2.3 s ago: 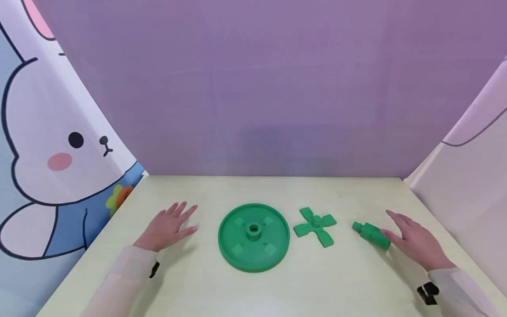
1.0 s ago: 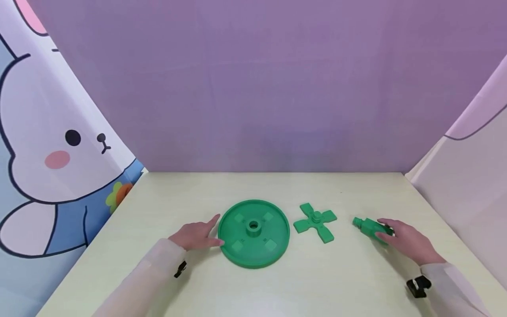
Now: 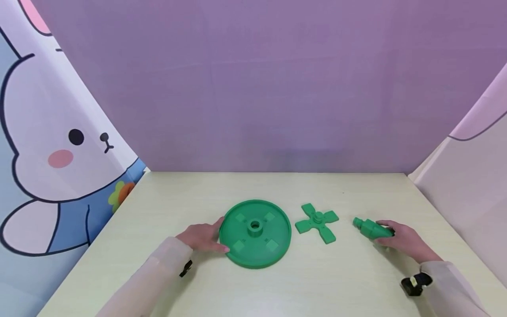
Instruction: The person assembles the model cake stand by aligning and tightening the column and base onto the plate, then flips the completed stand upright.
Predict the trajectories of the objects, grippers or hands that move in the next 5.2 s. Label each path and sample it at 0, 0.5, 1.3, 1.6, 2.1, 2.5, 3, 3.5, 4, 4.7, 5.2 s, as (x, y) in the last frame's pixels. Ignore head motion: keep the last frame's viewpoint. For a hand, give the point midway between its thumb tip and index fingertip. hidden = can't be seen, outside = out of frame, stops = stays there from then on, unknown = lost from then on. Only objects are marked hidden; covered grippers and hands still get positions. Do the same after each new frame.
green threaded column: (372, 229) (368, 226) (353, 221) (344, 222) (331, 223) (320, 223) (307, 223) (289, 220) (276, 220) (271, 222) (268, 221)
right hand: (375, 231) (371, 228) (354, 223) (344, 224) (332, 225) (321, 225) (307, 224) (293, 221) (279, 221) (274, 221) (269, 219)

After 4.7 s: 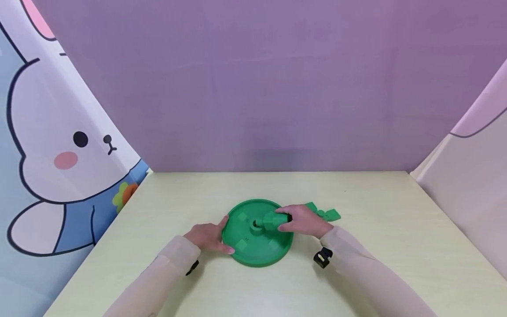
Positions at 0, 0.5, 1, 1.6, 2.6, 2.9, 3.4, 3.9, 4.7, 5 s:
green threaded column: (273, 221) (269, 219) (266, 214) (262, 212) (260, 214) (258, 214) (256, 215) (257, 215) (257, 221) (257, 221)
right hand: (275, 220) (271, 218) (266, 207) (258, 203) (252, 205) (250, 208) (251, 206) (253, 206) stops

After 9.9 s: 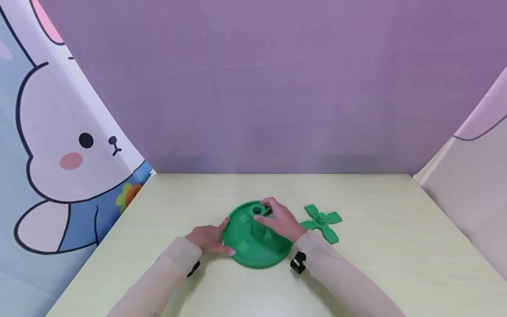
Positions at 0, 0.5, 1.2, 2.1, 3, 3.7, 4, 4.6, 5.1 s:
right hand: (255, 210) (254, 210) (252, 209) (253, 210) (253, 212) (286, 211) (308, 206) (326, 217) (325, 231)

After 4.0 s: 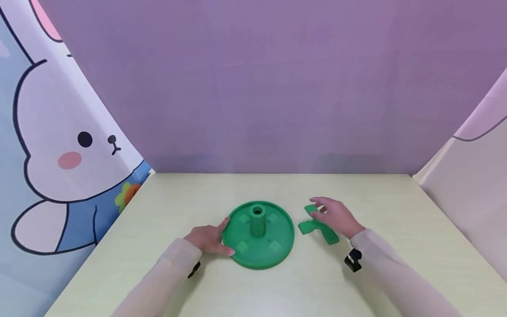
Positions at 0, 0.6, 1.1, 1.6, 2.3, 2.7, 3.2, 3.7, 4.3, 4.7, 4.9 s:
green cross-shaped base: (319, 224) (319, 224) (319, 223) (320, 224) (322, 227) (321, 228) (323, 230) (318, 229) (313, 208) (303, 201) (297, 197)
right hand: (309, 208) (326, 220) (325, 233) (329, 232) (330, 234) (329, 234) (330, 234) (326, 233) (320, 213) (310, 206) (303, 203)

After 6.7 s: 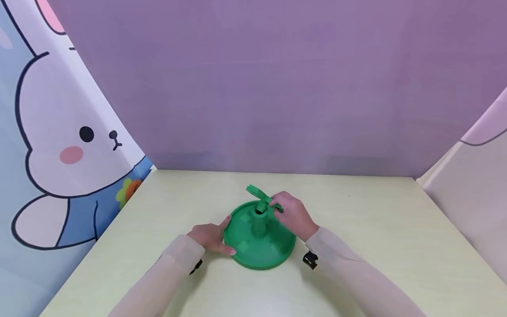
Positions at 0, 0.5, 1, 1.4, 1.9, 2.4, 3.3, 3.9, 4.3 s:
right hand: (271, 209) (268, 210) (263, 212) (263, 213) (262, 215) (260, 219) (266, 209) (268, 206) (270, 213)

